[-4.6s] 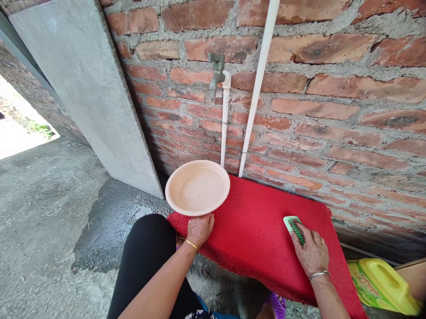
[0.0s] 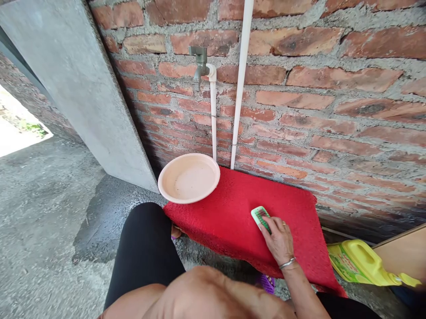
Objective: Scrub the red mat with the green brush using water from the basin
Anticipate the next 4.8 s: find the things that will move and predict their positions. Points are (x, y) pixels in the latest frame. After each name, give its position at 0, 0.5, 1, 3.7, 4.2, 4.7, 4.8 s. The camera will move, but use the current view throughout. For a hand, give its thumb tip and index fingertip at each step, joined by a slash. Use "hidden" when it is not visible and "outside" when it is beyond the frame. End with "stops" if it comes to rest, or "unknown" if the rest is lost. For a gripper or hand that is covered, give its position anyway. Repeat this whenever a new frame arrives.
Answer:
green scrub brush: (261, 218) (275, 216) (244, 204) hidden (225, 182) (293, 197) (267, 187)
right hand: (262, 224)/(262, 218) (274, 220)/(275, 215) (246, 209)/(245, 205) unknown

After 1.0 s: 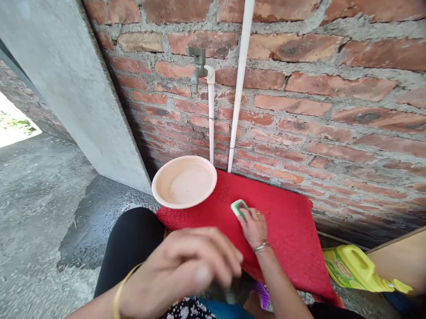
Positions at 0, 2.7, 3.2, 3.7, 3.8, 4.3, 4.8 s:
green scrub brush: (240, 209) hidden (221, 186) (289, 202) (263, 192) (259, 192) (229, 179)

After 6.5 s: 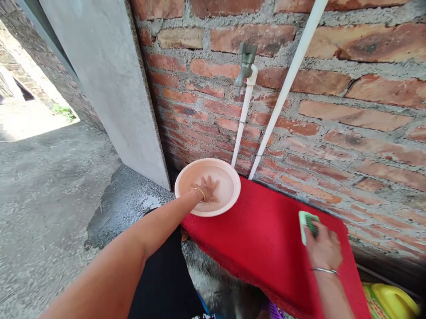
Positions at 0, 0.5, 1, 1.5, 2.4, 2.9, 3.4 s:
green scrub brush: (309, 226) (286, 224) (265, 223) (315, 249) (354, 288) (251, 239) (375, 313)
right hand: (306, 226)/(311, 224) (285, 227)/(288, 225) (265, 226)/(268, 222) (311, 249)/(317, 246) (340, 282)/(341, 279) (253, 251)/(253, 244) (365, 304)/(368, 303)

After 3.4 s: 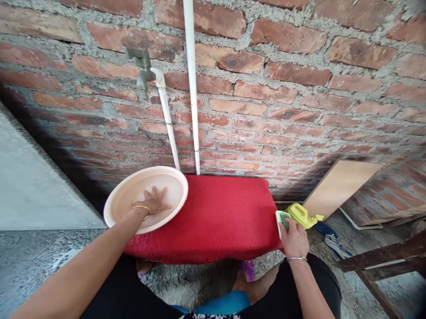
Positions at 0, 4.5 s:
green scrub brush: (284, 222) (215, 193)
right hand: (279, 220)/(281, 219) (217, 199)/(217, 194)

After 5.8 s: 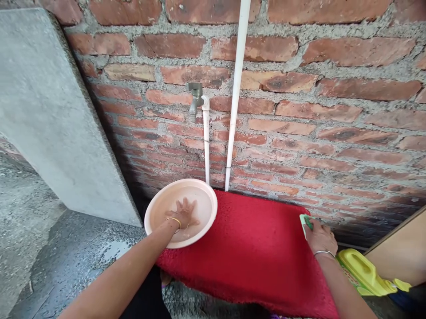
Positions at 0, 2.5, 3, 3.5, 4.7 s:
green scrub brush: (307, 224) (240, 223) (215, 230) (281, 231) (309, 243)
right hand: (306, 222)/(310, 220) (245, 229)/(243, 223) (213, 242)/(213, 224) (280, 237)/(282, 224) (304, 243)/(311, 234)

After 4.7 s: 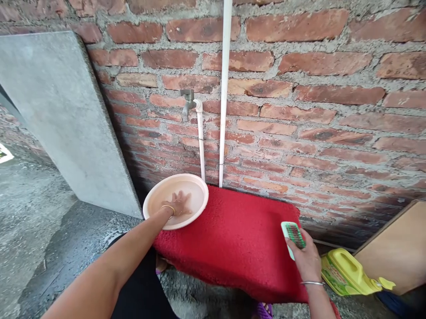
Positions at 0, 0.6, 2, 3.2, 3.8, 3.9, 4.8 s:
green scrub brush: (293, 237) (268, 234) (291, 252) (255, 228) (326, 256) (318, 249) (309, 244)
right hand: (287, 236)/(296, 229) (270, 241)/(276, 232) (291, 261)/(291, 249) (249, 236)/(257, 226) (312, 246)/(329, 252) (307, 244)/(321, 245) (300, 243)/(315, 243)

